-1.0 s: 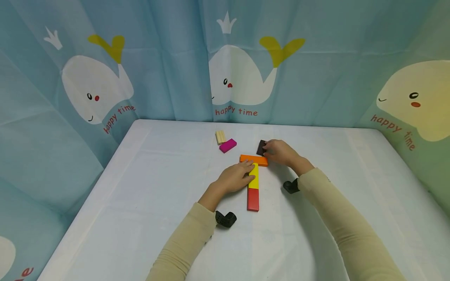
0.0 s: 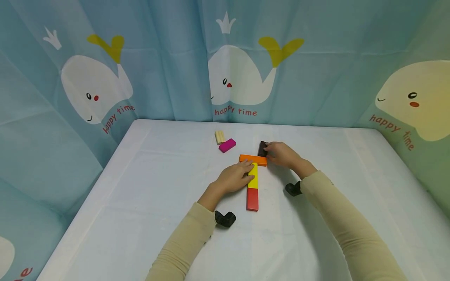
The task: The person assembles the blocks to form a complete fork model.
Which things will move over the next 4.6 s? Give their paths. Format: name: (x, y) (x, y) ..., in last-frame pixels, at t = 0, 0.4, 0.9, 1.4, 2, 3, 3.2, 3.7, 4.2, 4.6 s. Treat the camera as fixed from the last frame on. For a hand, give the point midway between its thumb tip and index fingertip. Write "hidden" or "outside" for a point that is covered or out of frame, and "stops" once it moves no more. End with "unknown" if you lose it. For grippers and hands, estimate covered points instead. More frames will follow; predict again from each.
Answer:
right hand: (275, 154) (275, 155) (276, 156) (275, 156) (275, 156) (276, 154) (276, 154) (272, 157) (265, 164) (261, 167)

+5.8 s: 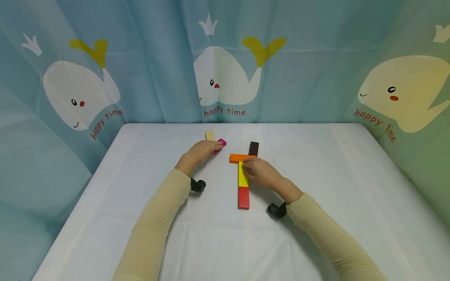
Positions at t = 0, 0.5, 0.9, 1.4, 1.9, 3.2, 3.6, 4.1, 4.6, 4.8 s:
magenta block: (219, 145) (220, 146) (221, 146) (221, 145) (224, 146) (230, 145) (232, 145) (234, 145) (237, 146) (239, 146)
left hand: (228, 149) (230, 150) (230, 149) (231, 149) (233, 148) (239, 148) (243, 148) (245, 148) (248, 149) (250, 150)

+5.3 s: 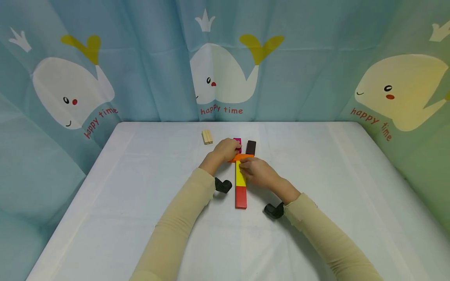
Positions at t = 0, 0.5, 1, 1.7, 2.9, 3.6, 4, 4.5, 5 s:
left hand: (249, 151) (250, 152) (251, 154) (250, 157) (244, 145) (227, 140) (219, 137) (218, 143) (221, 145)

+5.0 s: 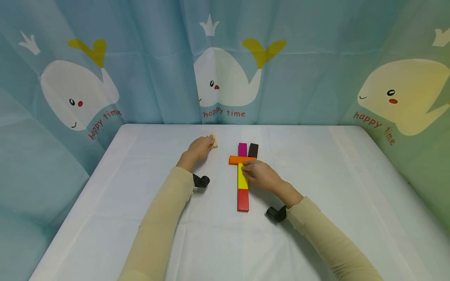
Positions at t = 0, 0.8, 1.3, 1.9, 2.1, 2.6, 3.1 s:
pale wooden block: (214, 141) (222, 145) (224, 146) (228, 147) (229, 148) (231, 149) hidden
left hand: (223, 147) (230, 148) (234, 148) (237, 150) (237, 152) (239, 153) unknown

